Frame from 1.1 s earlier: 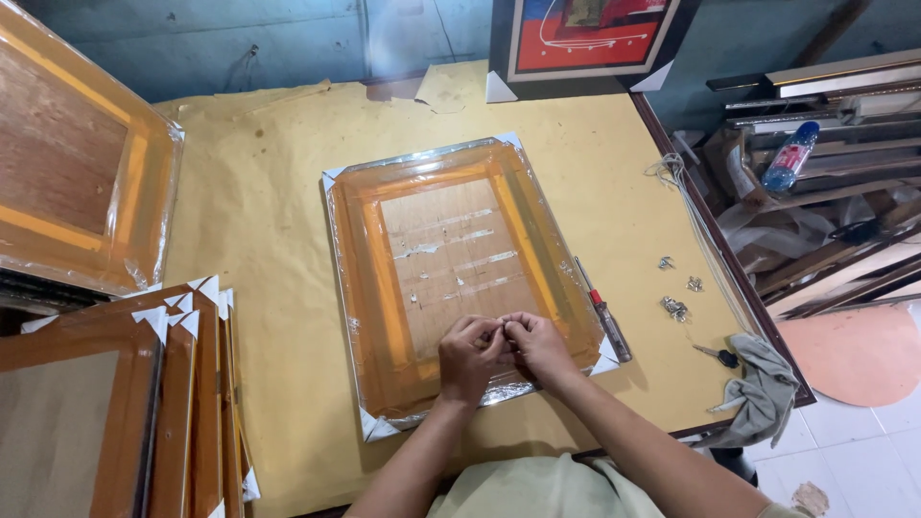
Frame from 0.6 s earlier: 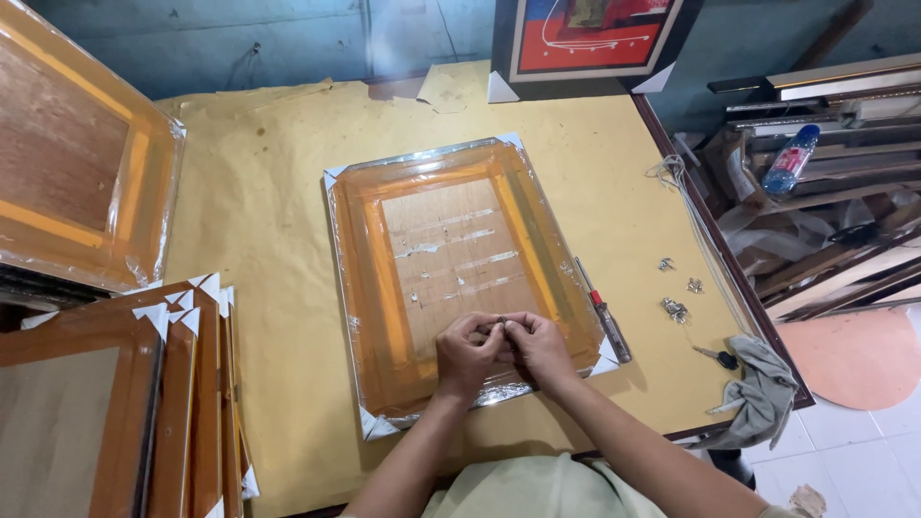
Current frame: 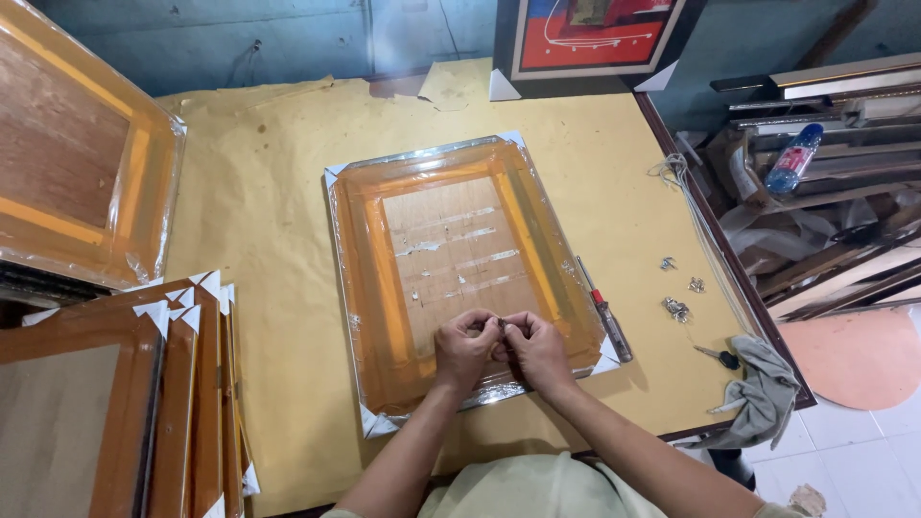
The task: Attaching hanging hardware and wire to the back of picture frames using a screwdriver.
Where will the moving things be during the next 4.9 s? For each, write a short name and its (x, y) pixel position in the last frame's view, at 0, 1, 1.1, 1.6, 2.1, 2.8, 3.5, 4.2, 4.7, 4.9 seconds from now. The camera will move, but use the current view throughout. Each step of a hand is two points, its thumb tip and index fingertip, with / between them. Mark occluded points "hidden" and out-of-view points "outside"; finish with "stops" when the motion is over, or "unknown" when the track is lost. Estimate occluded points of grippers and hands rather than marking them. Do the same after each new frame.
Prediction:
small metal hanger: (501, 322) (495, 320) (496, 319) (498, 320) (500, 322) (497, 323) (497, 321) (497, 319) (485, 309) (493, 312)
left hand: (497, 323)/(501, 322) (491, 310)/(495, 313) (491, 308)/(495, 310) (500, 324)/(499, 320) (499, 324)/(502, 323) (498, 322)/(498, 324) (496, 321)/(494, 324) (493, 318)/(492, 322) (474, 311)/(476, 316) (487, 315)/(487, 322)
right hand: (506, 327)/(501, 322) (501, 322)/(497, 318) (501, 321)/(497, 316) (503, 317)/(505, 316) (502, 321)/(504, 316) (502, 319)/(506, 318) (499, 319)/(502, 318) (499, 318)/(502, 317) (545, 300)/(550, 295) (638, 289)/(642, 284)

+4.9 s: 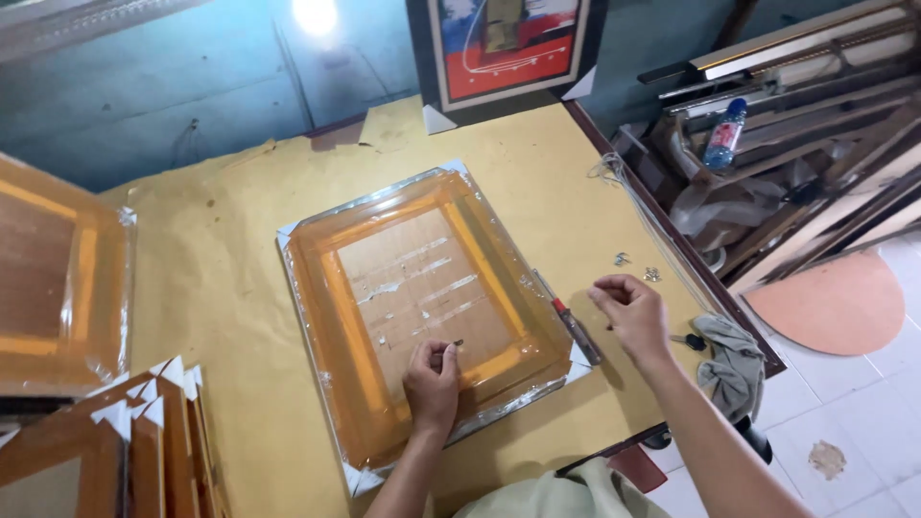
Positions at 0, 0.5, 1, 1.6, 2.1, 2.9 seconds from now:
small metal hanger: (456, 342) (615, 301) (664, 287) hidden hidden hidden
left hand: (451, 347)/(452, 354) (608, 304)/(612, 304) (655, 293)/(659, 289) (649, 301)/(644, 295) (405, 372)/(384, 361) (341, 414)/(325, 411)
right hand: (590, 293)/(593, 288) (674, 259)/(673, 254) (685, 254)/(678, 244) (672, 257)/(669, 255) (568, 327)/(561, 320) (523, 322)/(532, 313)

